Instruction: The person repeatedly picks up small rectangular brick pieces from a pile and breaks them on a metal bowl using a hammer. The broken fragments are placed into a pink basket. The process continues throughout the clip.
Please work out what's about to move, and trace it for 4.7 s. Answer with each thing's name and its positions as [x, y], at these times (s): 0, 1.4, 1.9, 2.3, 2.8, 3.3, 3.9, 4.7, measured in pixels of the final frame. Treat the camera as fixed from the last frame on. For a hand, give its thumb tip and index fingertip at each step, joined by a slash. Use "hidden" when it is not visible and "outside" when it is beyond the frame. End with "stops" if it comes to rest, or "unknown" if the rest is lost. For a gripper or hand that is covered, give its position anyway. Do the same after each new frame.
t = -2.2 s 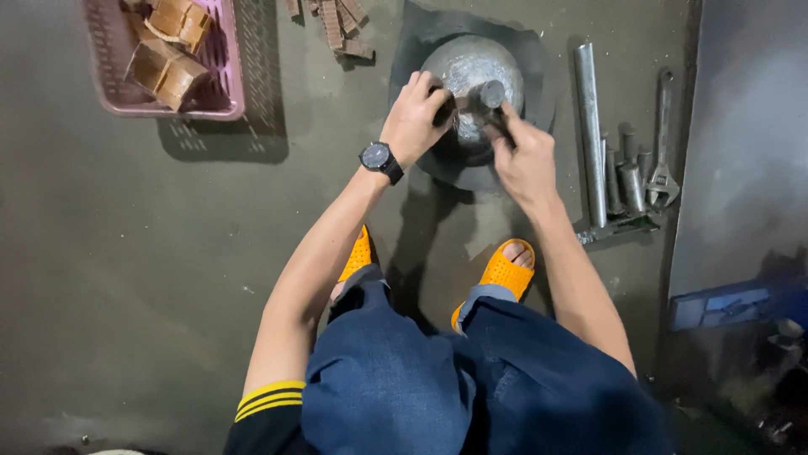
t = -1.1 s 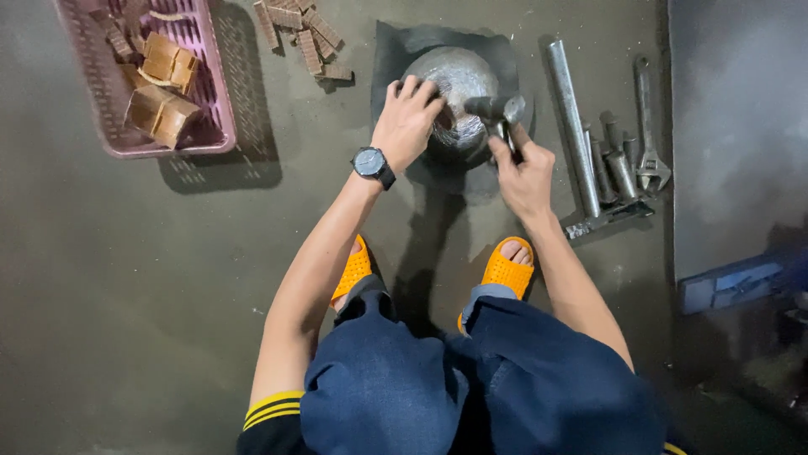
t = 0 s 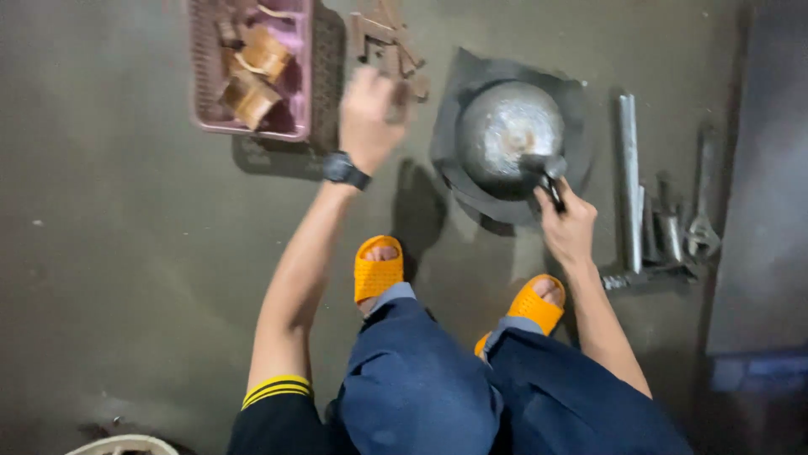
metal hammer: [544, 168] [557, 163] [531, 148] [531, 146] [552, 152] [551, 154] [544, 154] [542, 167]
left hand: [393, 100]/[394, 91] [497, 151]/[495, 135] [494, 147]/[491, 137] [487, 149]/[486, 138] [500, 164]/[503, 150] [496, 153]/[497, 138] [494, 145]/[491, 135] [415, 100]/[416, 91]
right hand: [540, 191]/[547, 190] [550, 183]/[548, 199] [533, 172]/[541, 155] [532, 168]/[541, 143] [545, 177]/[547, 183] [544, 175]/[550, 170] [535, 181]/[547, 158] [537, 193]/[539, 194]

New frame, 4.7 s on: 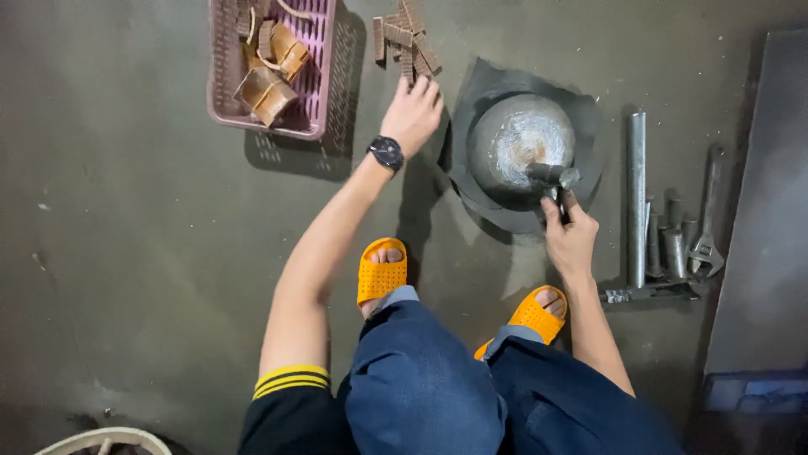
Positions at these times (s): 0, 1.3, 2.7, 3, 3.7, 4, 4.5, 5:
metal hammer: [553, 177] [541, 157] [556, 163] [535, 160] [557, 183] [557, 184] [567, 176] [555, 166]
small brown ribbed strip: [425, 86] [513, 153] [514, 151] [510, 152] hidden hidden hidden hidden
small brown ribbed strip: [379, 38] [379, 38] [379, 38] [379, 38] [379, 38] [378, 42] [491, 137] [517, 149]
left hand: [430, 105]/[431, 96] [502, 152]/[502, 145] [503, 156]/[504, 142] [506, 153]/[501, 146] [327, 39]/[279, 19] [414, 81]/[390, 69] [476, 146]/[477, 134] [507, 154]/[505, 144]
right hand: [547, 202]/[549, 204] [538, 180]/[548, 160] [551, 188]/[556, 177] [535, 182]/[546, 159] [553, 204]/[561, 222] [549, 205]/[558, 223] [560, 198]/[553, 212] [549, 190]/[558, 173]

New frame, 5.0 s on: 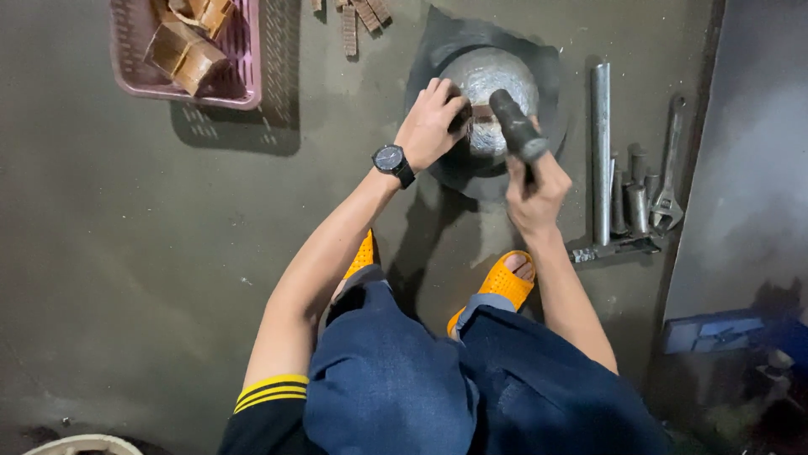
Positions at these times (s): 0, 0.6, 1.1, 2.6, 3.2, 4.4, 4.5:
metal hammer: [518, 128] [513, 116] [531, 126] [521, 146] [524, 150] [514, 121] [517, 122]
small brown ribbed strip: [350, 32] [350, 32] [350, 32] [350, 32] [452, 93] [478, 116] [479, 115]
left hand: [467, 117]/[464, 106] [456, 121]/[458, 108] [473, 139]/[477, 120] [276, 16]/outside [441, 109]/[441, 94] [453, 125]/[457, 115] [452, 126]/[456, 115]
right hand: [512, 154]/[521, 135] [510, 141]/[519, 117] [523, 152]/[526, 149] [518, 171]/[520, 172] [519, 170]/[520, 189] [510, 148]/[521, 124] [508, 148]/[517, 137]

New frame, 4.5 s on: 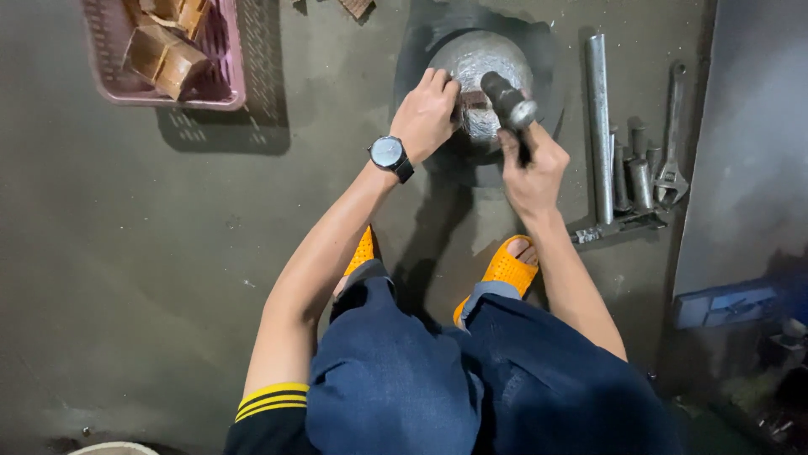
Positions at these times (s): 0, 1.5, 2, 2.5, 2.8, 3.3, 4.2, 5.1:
metal hammer: [509, 104] [516, 123] [514, 133] [526, 136] [528, 114] [511, 100] [528, 110] [496, 110]
small brown ribbed strip: [470, 99] [377, 57] hidden hidden hidden hidden hidden hidden
small brown ribbed strip: outside outside outside [434, 68] [478, 103] [473, 101] [479, 106] [466, 105]
left hand: [444, 112]/[446, 101] [376, 42]/[357, 58] [291, 9]/outside [420, 87]/[417, 67] [462, 112]/[458, 94] [460, 107]/[458, 94] [473, 109]/[453, 113] [456, 107]/[457, 98]
right hand: [501, 132]/[509, 119] [514, 150]/[519, 153] [511, 159]/[520, 178] [527, 155]/[522, 171] [522, 140]/[516, 159] [506, 126]/[514, 106] [523, 140]/[518, 138] [496, 135]/[504, 107]

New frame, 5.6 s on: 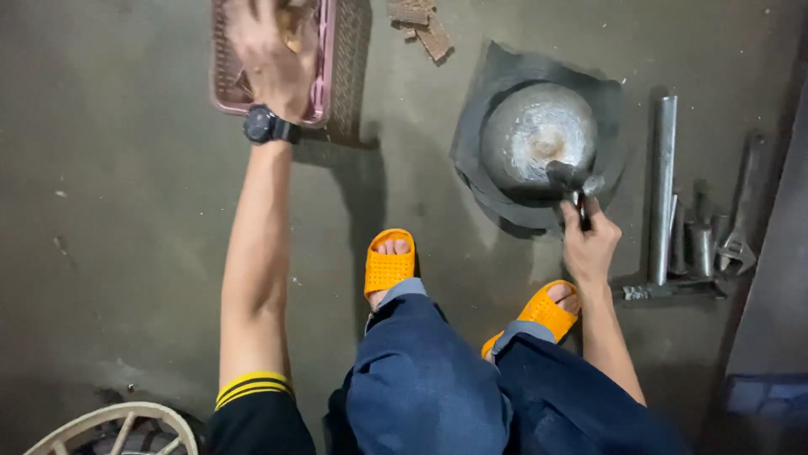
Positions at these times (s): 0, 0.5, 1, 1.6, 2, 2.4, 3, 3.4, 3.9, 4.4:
metal hammer: [573, 181] [574, 182] [602, 174] [572, 167] [569, 164] [556, 161] [592, 168] [595, 168] [582, 165] [579, 182]
small brown ribbed strip: hidden hidden [540, 150] [530, 150] [532, 146] [527, 148] [536, 147] [535, 146] [513, 135] hidden
left hand: [299, 15]/outside [392, 42]/[401, 19] [533, 143]/[537, 138] [521, 152]/[516, 140] [510, 154]/[508, 147] [511, 156]/[510, 144] [514, 156]/[520, 141] [515, 157]/[518, 142] [518, 136]/[499, 133] [381, 52]/[368, 32]
right hand: [569, 205]/[571, 211] [565, 205]/[568, 212] [590, 201]/[584, 219] [564, 194]/[571, 181] [562, 191]/[565, 186] [551, 183]/[565, 156] [583, 194]/[579, 193] [584, 198]/[593, 182] [575, 193]/[581, 199] [572, 206]/[573, 209]

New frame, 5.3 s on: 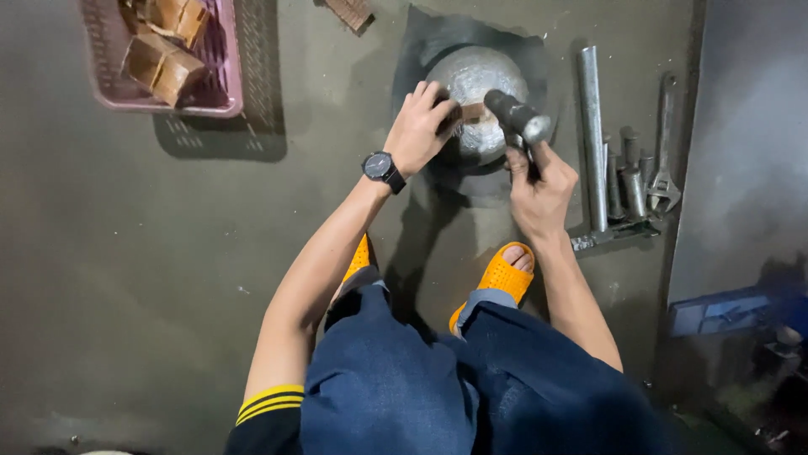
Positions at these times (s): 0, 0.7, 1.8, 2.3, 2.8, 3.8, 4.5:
metal hammer: [518, 119] [490, 114] [515, 121] [514, 113] [515, 141] [527, 123] [491, 119]
small brown ribbed strip: [348, 13] [348, 13] [348, 13] [348, 13] [348, 13] [469, 112] [464, 113]
right hand: [514, 149]/[514, 155] [497, 141]/[503, 108] [510, 150]/[517, 131] [509, 144]/[516, 135] [512, 165]/[517, 175] [524, 153]/[522, 158] [496, 147]/[501, 114]

